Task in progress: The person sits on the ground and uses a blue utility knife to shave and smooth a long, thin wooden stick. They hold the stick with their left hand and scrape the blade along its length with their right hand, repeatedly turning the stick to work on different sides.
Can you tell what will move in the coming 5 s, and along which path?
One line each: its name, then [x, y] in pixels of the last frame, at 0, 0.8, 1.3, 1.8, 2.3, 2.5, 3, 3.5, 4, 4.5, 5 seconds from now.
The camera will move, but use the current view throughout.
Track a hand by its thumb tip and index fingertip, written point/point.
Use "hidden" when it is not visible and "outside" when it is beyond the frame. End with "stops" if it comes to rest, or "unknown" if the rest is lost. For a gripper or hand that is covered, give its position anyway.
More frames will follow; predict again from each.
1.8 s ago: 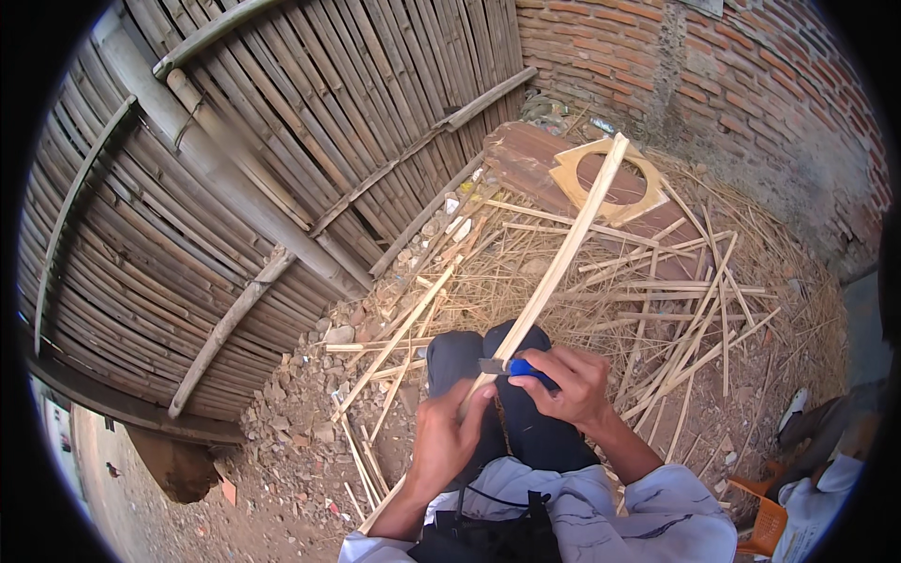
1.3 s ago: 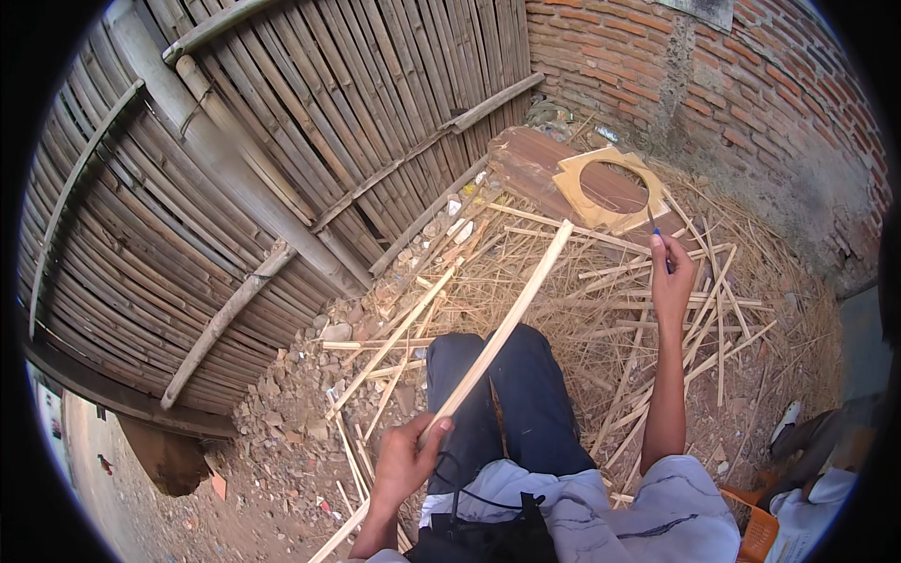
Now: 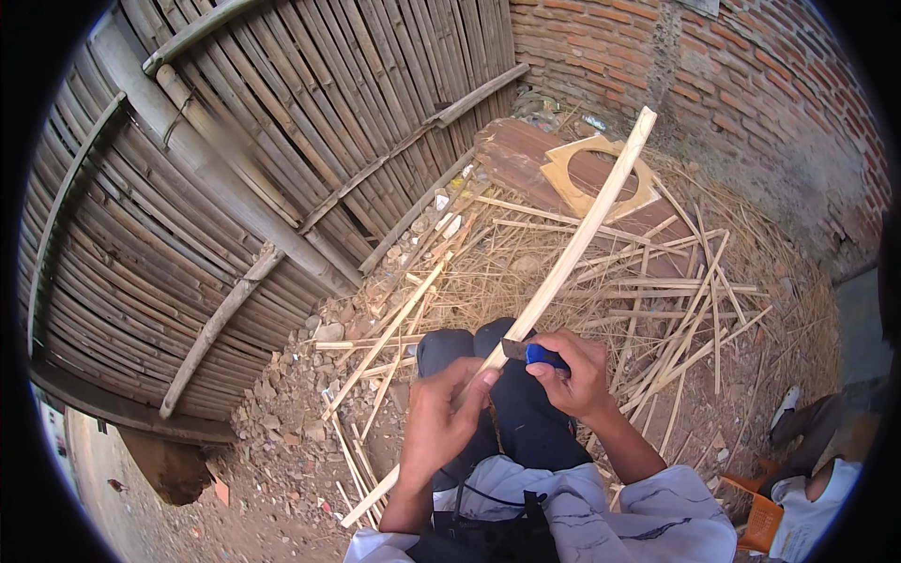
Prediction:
long thin wooden stick: [518, 332] [515, 335] [482, 384] [459, 372] [506, 361] [505, 360] [518, 346] [520, 350] [516, 346] [512, 353] [488, 381]
blue utility knife: [536, 355] [526, 355] [623, 235] [627, 269] [592, 301] [586, 313] [563, 346] [530, 365] [525, 362] [530, 357] [605, 258]
left hand: [491, 375]/[495, 372] [484, 384]/[488, 384] [459, 419]/[463, 421] [441, 408]/[442, 411] [481, 396]/[476, 386] [486, 389]/[486, 380] [491, 381]/[492, 362] [496, 385]/[503, 371] [494, 385]/[499, 374] [487, 393]/[493, 372] [474, 406]/[479, 390]
right hand: [525, 363]/[536, 341] [515, 366]/[533, 346] [617, 237]/[624, 230] [612, 267]/[602, 264] [558, 301]/[544, 302] [553, 315]/[539, 318] [541, 353]/[554, 337] [514, 380]/[531, 357] [513, 377]/[531, 354] [520, 369]/[537, 349] [593, 262]/[606, 252]

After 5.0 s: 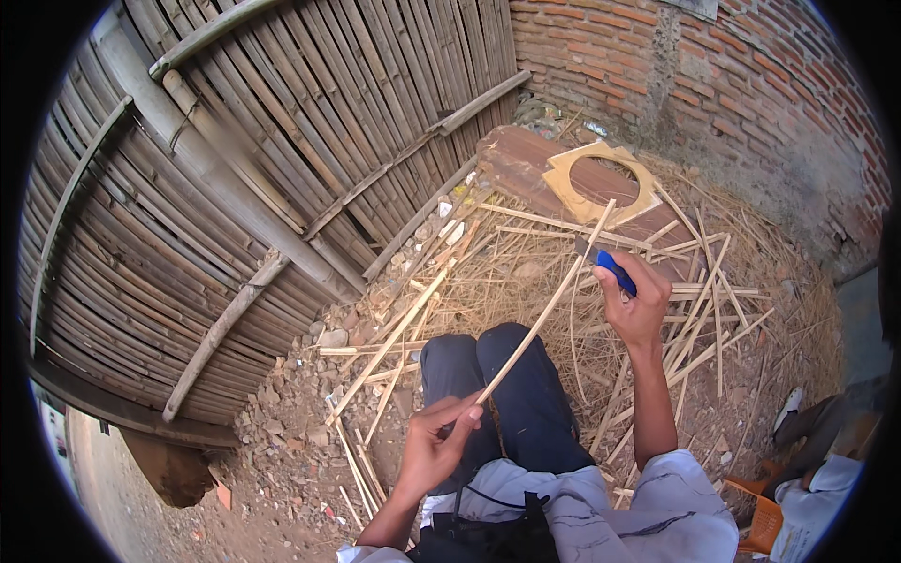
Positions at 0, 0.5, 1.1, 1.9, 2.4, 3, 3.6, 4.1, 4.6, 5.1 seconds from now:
long thin wooden stick: [493, 384] [459, 381] [523, 345] [501, 383] [487, 361] [513, 349] [442, 373] [451, 356] [507, 353] [512, 349]
blue utility knife: [607, 263] [696, 222] [544, 354] [622, 262] [589, 302] [527, 362] [657, 278] [623, 328] [566, 321] [551, 344]
left hand: [479, 408]/[483, 393] [445, 413]/[446, 397] [499, 393]/[501, 371] [485, 417]/[483, 395] [479, 396]/[472, 377] [500, 386]/[494, 367] [431, 404]/[432, 397] [433, 383]/[448, 371] [479, 387]/[497, 379] [496, 390]/[496, 378]
right hand: [595, 267]/[608, 257] [689, 213]/[691, 220] [528, 373]/[546, 346] [612, 265]/[623, 256] [575, 309]/[586, 299] [518, 373]/[531, 351] [651, 282]/[656, 281] [616, 330]/[621, 326] [535, 336]/[532, 309] [526, 356]/[533, 336]

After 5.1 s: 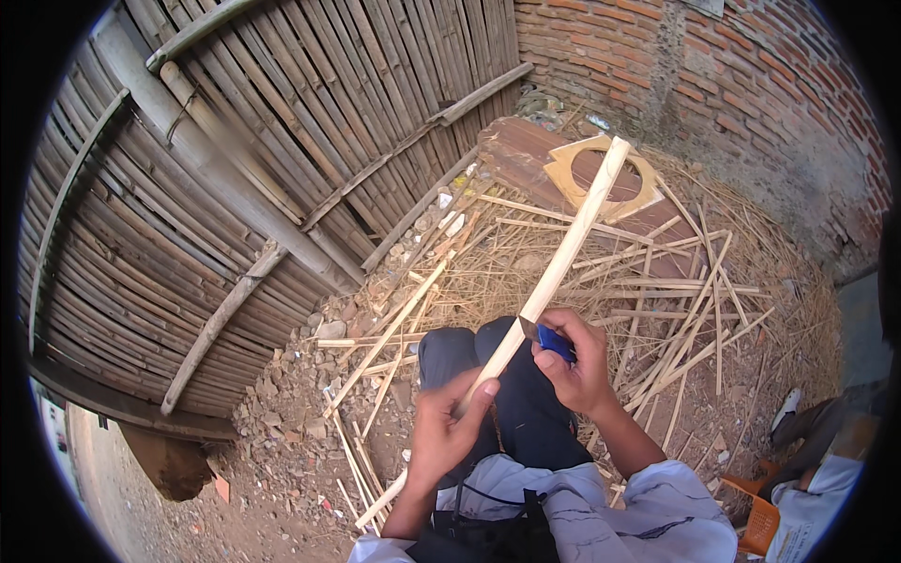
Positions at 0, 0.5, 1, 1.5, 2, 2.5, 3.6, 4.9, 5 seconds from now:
long thin wooden stick: [510, 343] [510, 340] [502, 350] [471, 369] [497, 346] [480, 382] [477, 379] [497, 339] [498, 345]
blue utility knife: [549, 339] [523, 359] [547, 327] [593, 281] [513, 357] [645, 212] [597, 236] [511, 349] [528, 332]
left hand: [493, 385]/[493, 373] [496, 379]/[491, 367] [488, 386]/[487, 383] [463, 397]/[467, 399] [482, 381]/[497, 392] [462, 411]/[477, 422] [468, 395]/[478, 395] [492, 363]/[496, 368] [494, 368]/[494, 362]
right hand: [524, 352]/[531, 331] [512, 373]/[528, 347] [538, 337]/[554, 318] [579, 285]/[591, 271] [504, 367]/[516, 347] [639, 214]/[638, 213] [591, 239]/[596, 237] [508, 359]/[517, 341] [520, 339]/[530, 324]

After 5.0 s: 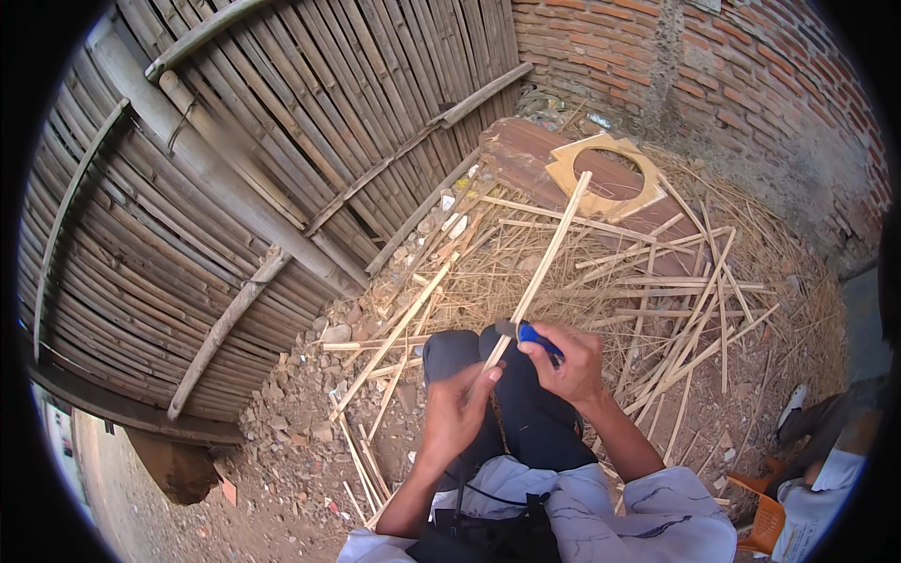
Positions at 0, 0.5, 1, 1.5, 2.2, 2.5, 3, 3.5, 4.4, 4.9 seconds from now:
long thin wooden stick: [500, 348] [463, 369] [496, 350] [499, 347] [478, 388] [458, 377] [490, 349] [483, 369] [418, 363] [422, 369]
blue utility knife: [529, 335] [605, 271] [510, 359] [512, 364] [601, 244] [617, 253] [506, 363] [555, 297] [603, 300] [549, 343]
left hand: [496, 371]/[497, 365] [461, 390]/[467, 384] [490, 383]/[492, 370] [495, 381]/[492, 374] [477, 406]/[476, 398] [461, 397]/[455, 388] [494, 381]/[485, 368] [487, 393]/[481, 382] [418, 376]/[415, 371] [423, 383]/[421, 378]
right hand: [522, 342]/[532, 326] [600, 271]/[599, 273] [503, 373]/[514, 354] [504, 377]/[515, 356] [597, 245]/[604, 241] [607, 255]/[612, 251] [498, 374]/[511, 356] [552, 301]/[561, 288] [590, 308]/[596, 296] [542, 350]/[541, 343]

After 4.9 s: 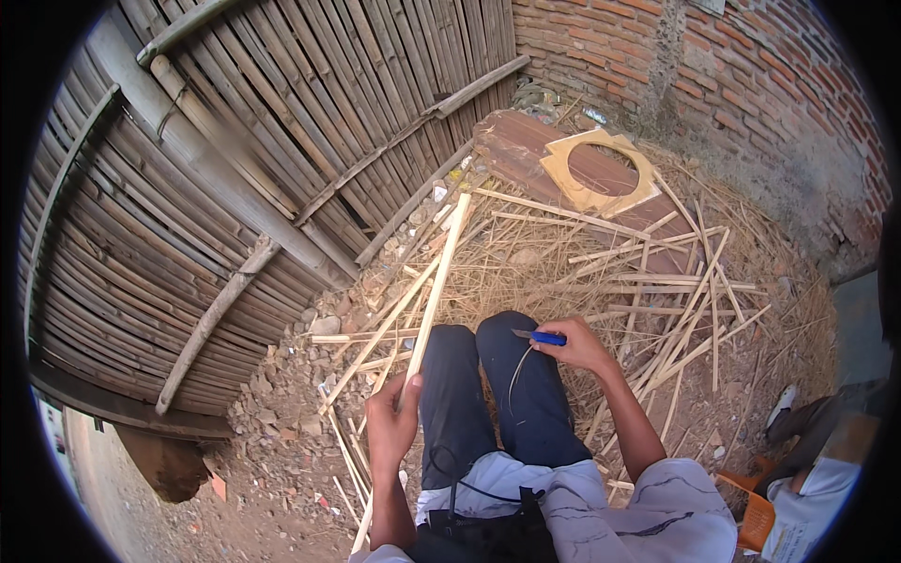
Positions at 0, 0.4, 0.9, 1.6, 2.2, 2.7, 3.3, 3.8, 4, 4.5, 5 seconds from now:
long thin wooden stick: [415, 363] [408, 363] [457, 346] [501, 339] [490, 374] [469, 359] [487, 341] [481, 363] [468, 386] [414, 372] [495, 358]
blue utility knife: [543, 338] [630, 289] [615, 302] [514, 363] [613, 251] [581, 296] [501, 359] [540, 307] [604, 221] [626, 291] [596, 294]
left hand: [417, 378]/[414, 373] [411, 378]/[411, 372] [455, 377]/[448, 366] [497, 378]/[490, 362] [485, 400]/[482, 389] [471, 384]/[466, 373] [487, 373]/[483, 367] [479, 384]/[474, 372] [465, 399]/[461, 388] [413, 387]/[425, 392] [473, 367]/[505, 395]
right hand: [537, 345]/[535, 338] [618, 293]/[624, 288] [612, 310]/[614, 309] [503, 379]/[518, 353] [605, 253]/[614, 244] [569, 300]/[578, 288] [493, 370]/[507, 351] [533, 310]/[546, 296] [599, 224]/[606, 226] [618, 295]/[628, 292] [576, 299]/[565, 279]

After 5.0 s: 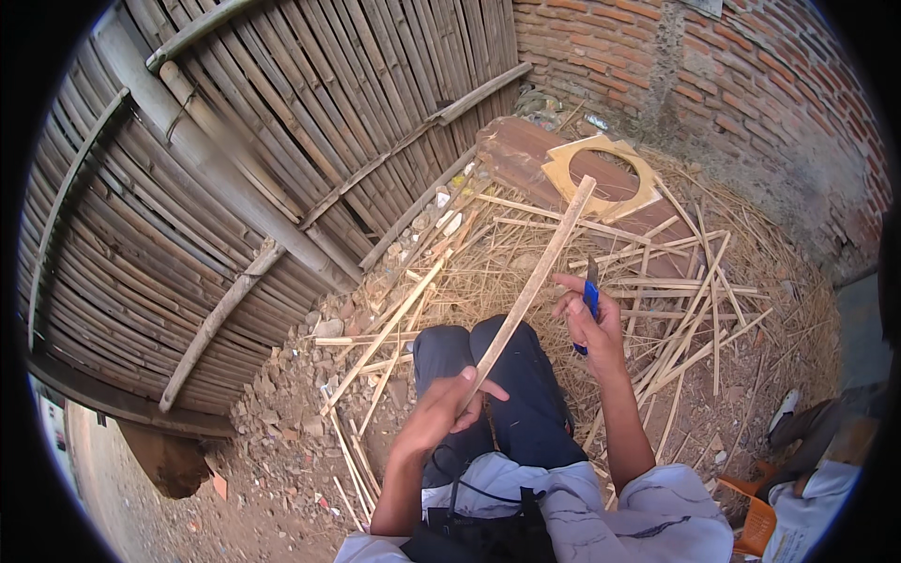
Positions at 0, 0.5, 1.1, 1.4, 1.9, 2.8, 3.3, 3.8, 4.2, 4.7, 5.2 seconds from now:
long thin wooden stick: [490, 358] [507, 351] [495, 347] [495, 346] [485, 378] [500, 345] [490, 354] [460, 359] [496, 346] [496, 350] [477, 380]
blue utility knife: [590, 296] [576, 301] [509, 364] [507, 361] [619, 249] [512, 355] [528, 332] [648, 250] [514, 352] [522, 345] [670, 224]
left hand: [469, 365]/[501, 394] [492, 384]/[502, 383] [492, 379]/[490, 372] [490, 372]/[495, 371] [477, 398]/[482, 409] [494, 364]/[494, 369] [482, 370]/[477, 388] [451, 367]/[451, 405] [489, 367]/[485, 384] [494, 373]/[478, 382] [473, 387]/[463, 402]
right hand: [570, 300]/[560, 281] [540, 314]/[537, 298] [500, 376]/[511, 355] [500, 373]/[509, 353] [617, 248]/[621, 244] [505, 365]/[516, 349] [530, 331]/[543, 316] [645, 254]/[645, 253] [507, 363]/[517, 347] [521, 348]/[532, 333] [662, 219]/[663, 223]

